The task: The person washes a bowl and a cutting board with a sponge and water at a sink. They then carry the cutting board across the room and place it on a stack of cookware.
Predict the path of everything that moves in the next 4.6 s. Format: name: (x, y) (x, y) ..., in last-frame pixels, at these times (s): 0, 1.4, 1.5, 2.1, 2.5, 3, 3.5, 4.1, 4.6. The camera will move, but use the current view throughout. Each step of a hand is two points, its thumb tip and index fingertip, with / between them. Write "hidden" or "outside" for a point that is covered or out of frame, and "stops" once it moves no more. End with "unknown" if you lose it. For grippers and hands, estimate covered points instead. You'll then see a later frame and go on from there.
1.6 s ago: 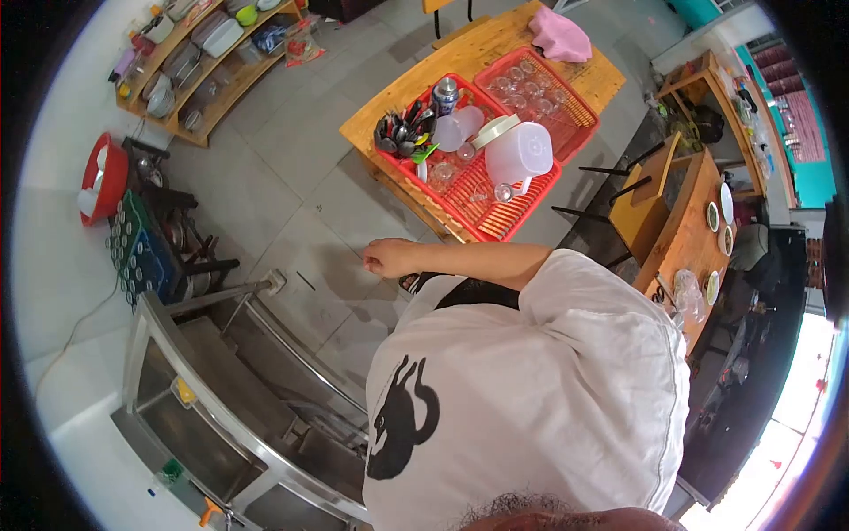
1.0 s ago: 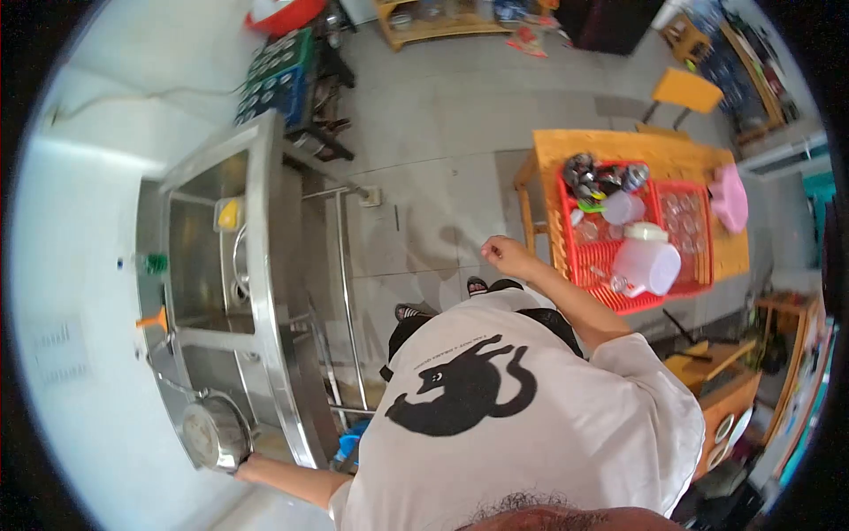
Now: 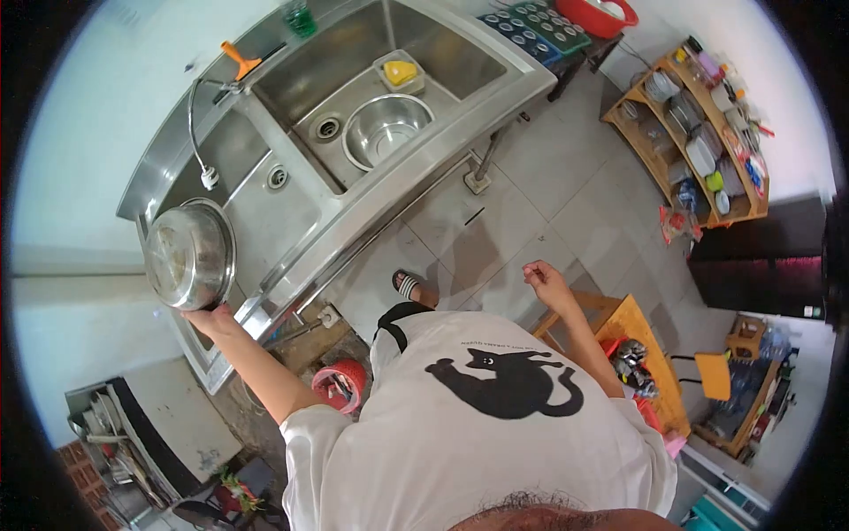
steel bowl with stained bottom: (191, 255) (205, 254) (211, 241) (224, 243) (229, 254) (221, 278) (216, 326) (276, 481) (320, 512)
shiny steel mixing bowl: (387, 131) (380, 143) (372, 131) (288, 42) (269, 28) (257, 34) (173, 140) (132, 353) (204, 458)
left hand: (173, 300)/(183, 285) (181, 301)/(192, 305) (185, 285)/(195, 287) (205, 302)/(215, 281) (219, 322)/(225, 296) (222, 346)/(221, 316) (229, 390)/(222, 361) (310, 514)/(294, 496) outside/(338, 524)
right hand: (527, 272)/(526, 271) (394, 107)/(395, 105) (379, 91)/(374, 84) (341, 6)/outside outside outside (188, 92)/(162, 84) (117, 335)/(100, 344) (186, 461)/(178, 472)

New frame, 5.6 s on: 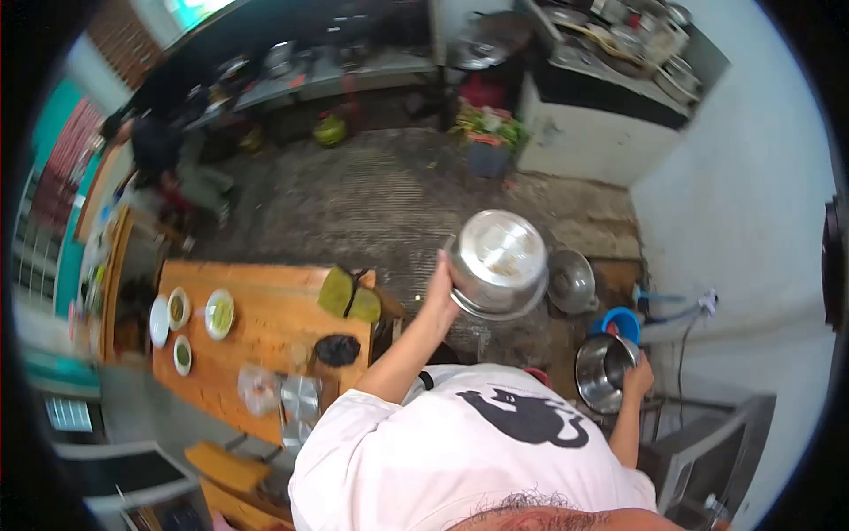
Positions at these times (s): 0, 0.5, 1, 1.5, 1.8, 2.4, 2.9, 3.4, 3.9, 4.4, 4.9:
steel bowl with stained bottom: (496, 264) (473, 165) (518, 130) (593, 105) (626, 106) (650, 98) (662, 105) (697, 110) (716, 90) (706, 56) (693, 52)
shiny steel mixing bowl: (606, 373) (606, 326) (627, 217) (642, 146) (656, 122) (660, 105) (667, 116) (692, 118) (711, 98) (700, 64) (690, 60)
left hand: (442, 250)/(462, 252) (436, 147)/(458, 150) (487, 107)/(499, 115) (573, 77)/(581, 88) (613, 80)/(620, 93) (652, 85)/(653, 96) (668, 105)/(667, 108) (695, 108)/(695, 110) (697, 66)/(695, 62) (664, 63)/(663, 66) (647, 62)/(646, 66)
right hand: (633, 367)/(642, 352) (637, 332)/(645, 330) (652, 214)/(657, 215) (662, 146)/(665, 153) (662, 120)/(666, 126) (657, 96)/(661, 101) (663, 104)/(664, 106) (704, 110)/(705, 107) (723, 93)/(730, 99) (708, 62)/(716, 65) (693, 57)/(702, 59)

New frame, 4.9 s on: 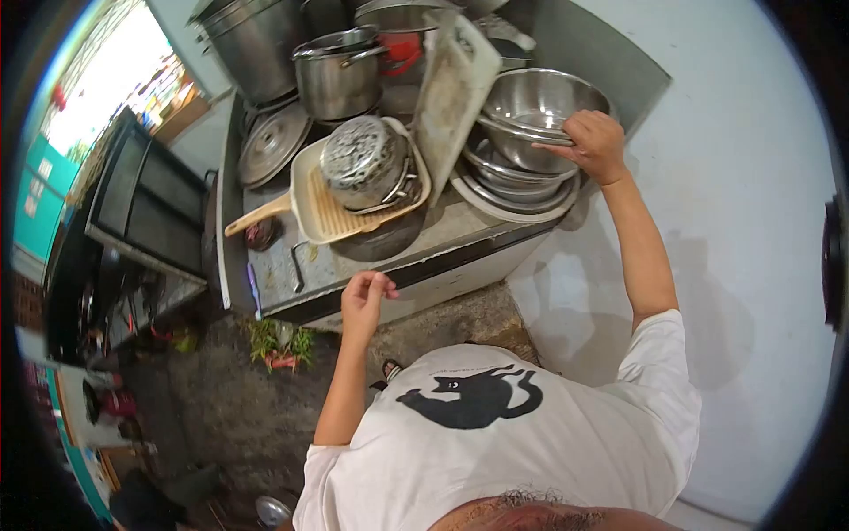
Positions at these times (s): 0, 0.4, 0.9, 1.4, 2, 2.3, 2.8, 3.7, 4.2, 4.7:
steel bowl with stained bottom: (545, 108) (514, 126) (503, 156) (503, 156) hidden hidden hidden hidden hidden hidden
shiny steel mixing bowl: (537, 139) (512, 143) (506, 168) (506, 168) hidden hidden hidden hidden hidden hidden
left hand: (380, 274)/(385, 280) (358, 284)/(365, 289) (325, 316)/(329, 321) (291, 389)/(294, 393) (450, 483)/(453, 487) (365, 502)/(374, 499) outside/(414, 527) outside outside outside
right hand: (543, 144)/(578, 138) (506, 157)/(536, 149) (490, 179)/(493, 165) (395, 318)/(402, 317) (357, 337)/(363, 332) (324, 357)/(328, 350) (259, 459)/(262, 453) (257, 503)/(255, 499) outside/(275, 530) outside

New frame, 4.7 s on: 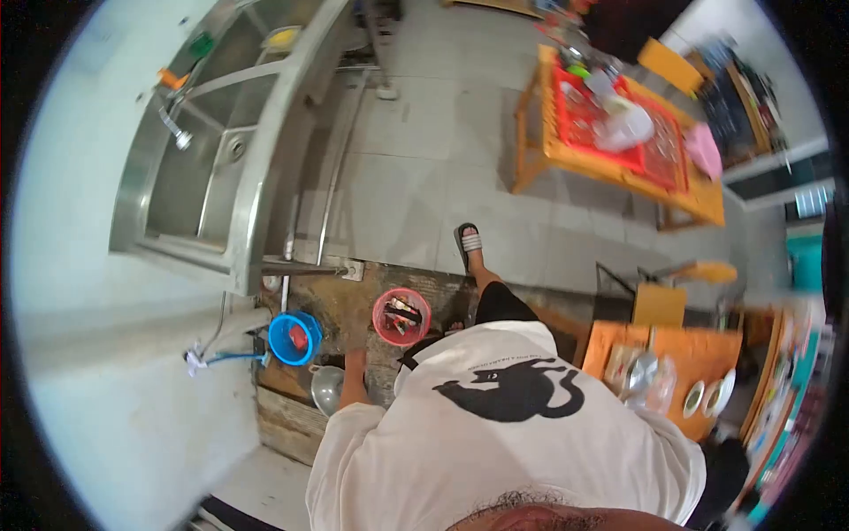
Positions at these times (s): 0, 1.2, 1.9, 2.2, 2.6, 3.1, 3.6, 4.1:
white cutting board with yellow stains: hidden (206, 244) (206, 244) (208, 243) (212, 250) (219, 231) (240, 188) (235, 186)
left hand: (362, 356)/(361, 354) (373, 224)/(376, 233) (201, 123)/(203, 133) (199, 193)/(195, 211) (202, 217)/(193, 227) (207, 197)/(201, 208) (222, 164)/(218, 180) (220, 161)/(217, 175)
right hand: (551, 345)/(549, 352) (527, 150)/(534, 156) (371, 16)/(372, 19) (342, 3)/(340, 6) (299, 5)/(295, 8) (234, 33)/(235, 37) (177, 90)/(180, 96) (181, 95)/(174, 87)

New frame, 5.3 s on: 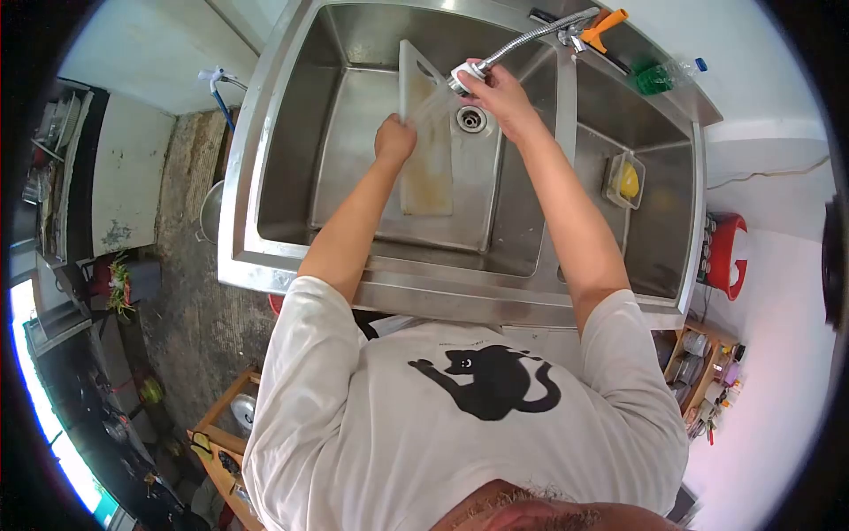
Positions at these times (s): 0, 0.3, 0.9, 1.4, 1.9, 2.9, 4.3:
white cutting board with yellow stains: (426, 133) (405, 147) (378, 133) (370, 97) (402, 84) (386, 116) (440, 153)
flexible faucet with white spray head: (466, 77) (451, 57) (444, 19) (445, 46) (479, 81) (482, 90) (482, 90)
left hand: (411, 119)/(402, 124) (384, 125)/(374, 130) (350, 126)/(339, 137) (330, 104)/(330, 121) (357, 85)/(363, 102) (323, 122)/(334, 131) (421, 104)/(417, 104)
right hand: (463, 74)/(466, 66) (443, 52)/(452, 47) (438, 8)/(450, 10) (446, 37)/(446, 42) (477, 73)/(473, 75) (429, 108)/(431, 109) (455, 135)/(473, 122)

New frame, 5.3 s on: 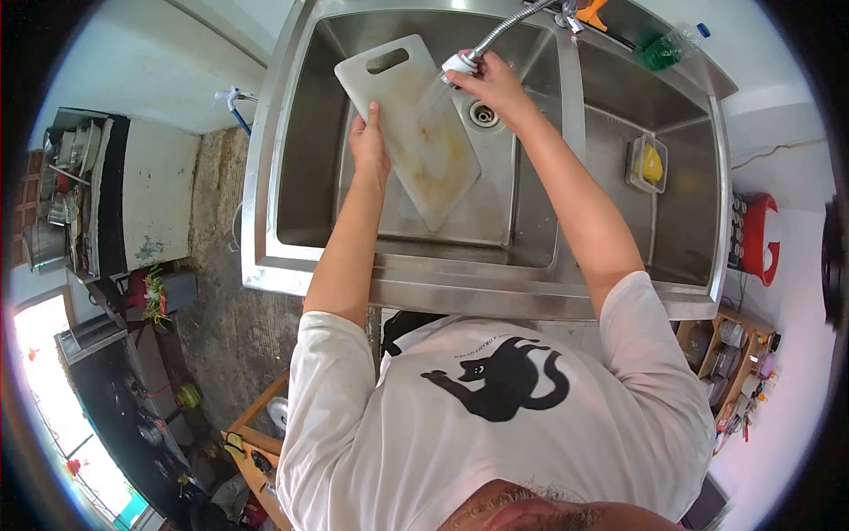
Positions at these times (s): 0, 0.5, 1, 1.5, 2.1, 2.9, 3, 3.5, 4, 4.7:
white cutting board with yellow stains: (411, 130) (412, 135) (375, 126) (386, 110) (367, 105) (377, 122) (381, 121) (397, 104) (377, 110) (338, 106)
flexible faucet with white spray head: (460, 66) (432, 17) (435, 18) (448, 50) (474, 76) outside outside (456, 23) (457, 24) (465, 69)
left hand: (373, 103)/(380, 101) (378, 113)/(382, 110) (332, 121)/(339, 114) (348, 100)/(352, 95) (314, 106)/(317, 97) (331, 123)/(338, 115) (337, 119)/(343, 112) (364, 92)/(370, 87) (334, 113)/(340, 106) (291, 122)/(295, 110)
right hand: (444, 72)/(454, 55) (418, 17)/(434, 12) (421, 19)/(442, 11) (439, 50)/(452, 39) (461, 80)/(475, 67) outside outside (453, 17)/(459, 13) (446, 20)/(462, 17) (492, 57)/(467, 62)

